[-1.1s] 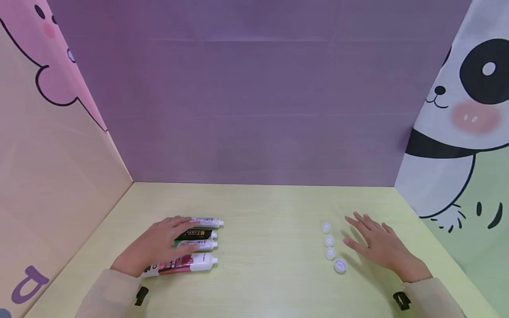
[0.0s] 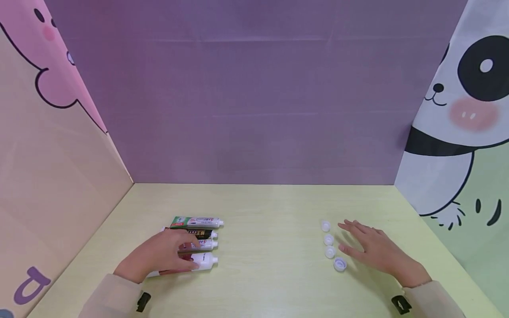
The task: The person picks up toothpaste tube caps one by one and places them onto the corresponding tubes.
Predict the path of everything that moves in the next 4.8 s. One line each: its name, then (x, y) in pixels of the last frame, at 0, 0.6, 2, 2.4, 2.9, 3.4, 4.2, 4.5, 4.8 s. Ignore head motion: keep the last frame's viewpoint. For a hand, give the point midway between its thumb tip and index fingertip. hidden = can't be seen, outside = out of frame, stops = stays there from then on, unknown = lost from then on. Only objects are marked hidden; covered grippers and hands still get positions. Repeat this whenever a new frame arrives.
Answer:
white and magenta toothpaste tube: (180, 264) (182, 263) (196, 254) (201, 249) (211, 249) (218, 249) (234, 248) (243, 248) (248, 248)
large white toothpaste cap: (340, 264) (340, 264) (340, 263) (339, 264) (332, 259) (326, 255) (309, 251) (305, 251) (302, 250)
left hand: (194, 255) (188, 263) (202, 253) (206, 250) (215, 250) (222, 251) (237, 249) (246, 249) (251, 249)
right hand: (331, 234) (327, 243) (328, 263) (327, 263) (321, 258) (314, 254) (300, 250) (298, 250) (294, 250)

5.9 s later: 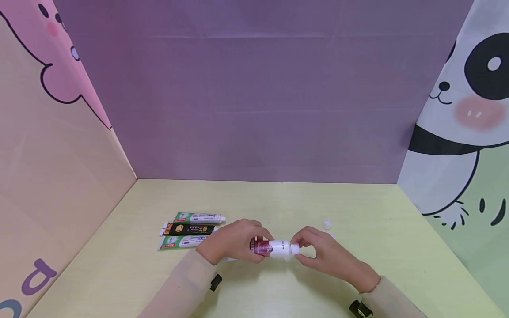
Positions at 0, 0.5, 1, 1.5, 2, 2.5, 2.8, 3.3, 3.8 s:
right hand: (287, 249) (284, 246) (283, 238) (283, 241) (287, 245) stops

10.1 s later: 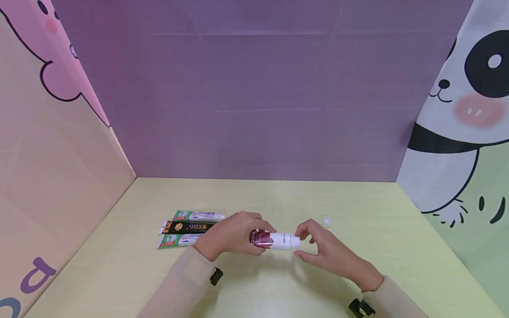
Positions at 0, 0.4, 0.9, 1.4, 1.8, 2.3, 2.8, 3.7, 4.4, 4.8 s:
white and magenta toothpaste tube: (258, 238) (258, 239) (259, 239) (260, 239) (260, 239) (260, 239) (261, 240) (267, 244) (272, 248) (272, 253)
large white toothpaste cap: (296, 243) (296, 243) (297, 241) (297, 241) (297, 242) (297, 244) (298, 243) (306, 246) (311, 250) (311, 254)
left hand: (262, 240) (263, 240) (264, 241) (264, 240) (264, 240) (264, 240) (261, 240) (247, 243) (249, 247) (251, 252)
right hand: (288, 243) (289, 243) (289, 242) (290, 240) (289, 242) (285, 245) (288, 245) (296, 248) (300, 251) (301, 256)

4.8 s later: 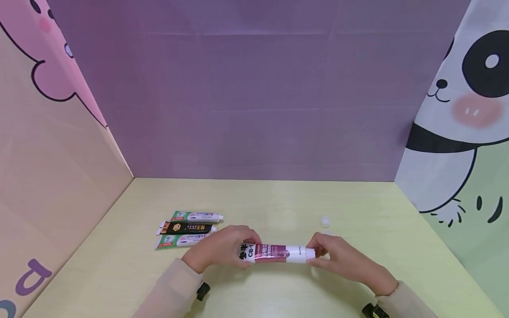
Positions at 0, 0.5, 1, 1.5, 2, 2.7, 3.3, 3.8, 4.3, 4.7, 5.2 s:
white and magenta toothpaste tube: (271, 254) (271, 261) stops
large white toothpaste cap: (310, 254) (310, 262) stops
left hand: (250, 253) (249, 260) (251, 262) (250, 262) (249, 259) (231, 242) (208, 236) (194, 237) (189, 239) stops
right hand: (300, 257) (299, 262) (299, 264) (299, 265) (299, 260) (304, 254) (311, 246) (317, 239) (320, 237) (320, 242) (320, 244)

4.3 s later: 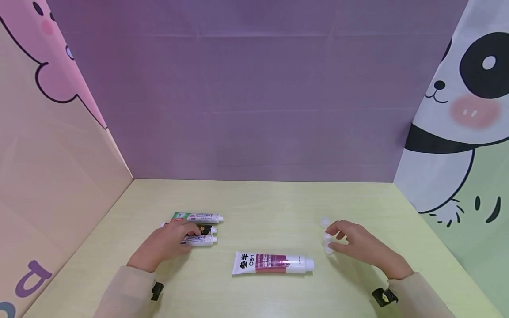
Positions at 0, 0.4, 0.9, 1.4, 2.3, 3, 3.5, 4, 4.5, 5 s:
green and silver toothpaste tube: (188, 241) (188, 242) (187, 242) (187, 244) (195, 240) (210, 240) (224, 238) (238, 241) (249, 243) (256, 245)
small white toothpaste cap: (328, 249) (329, 249) (328, 248) (329, 248) (328, 248) (323, 247) (316, 247) (310, 245) (305, 246) (301, 246)
left hand: (189, 239) (188, 241) (188, 243) (187, 245) (194, 239) (207, 240) (221, 240) (236, 241) (245, 244) (252, 246)
right hand: (319, 238) (319, 242) (319, 244) (319, 248) (319, 247) (314, 247) (308, 247) (302, 245) (297, 245) (292, 246)

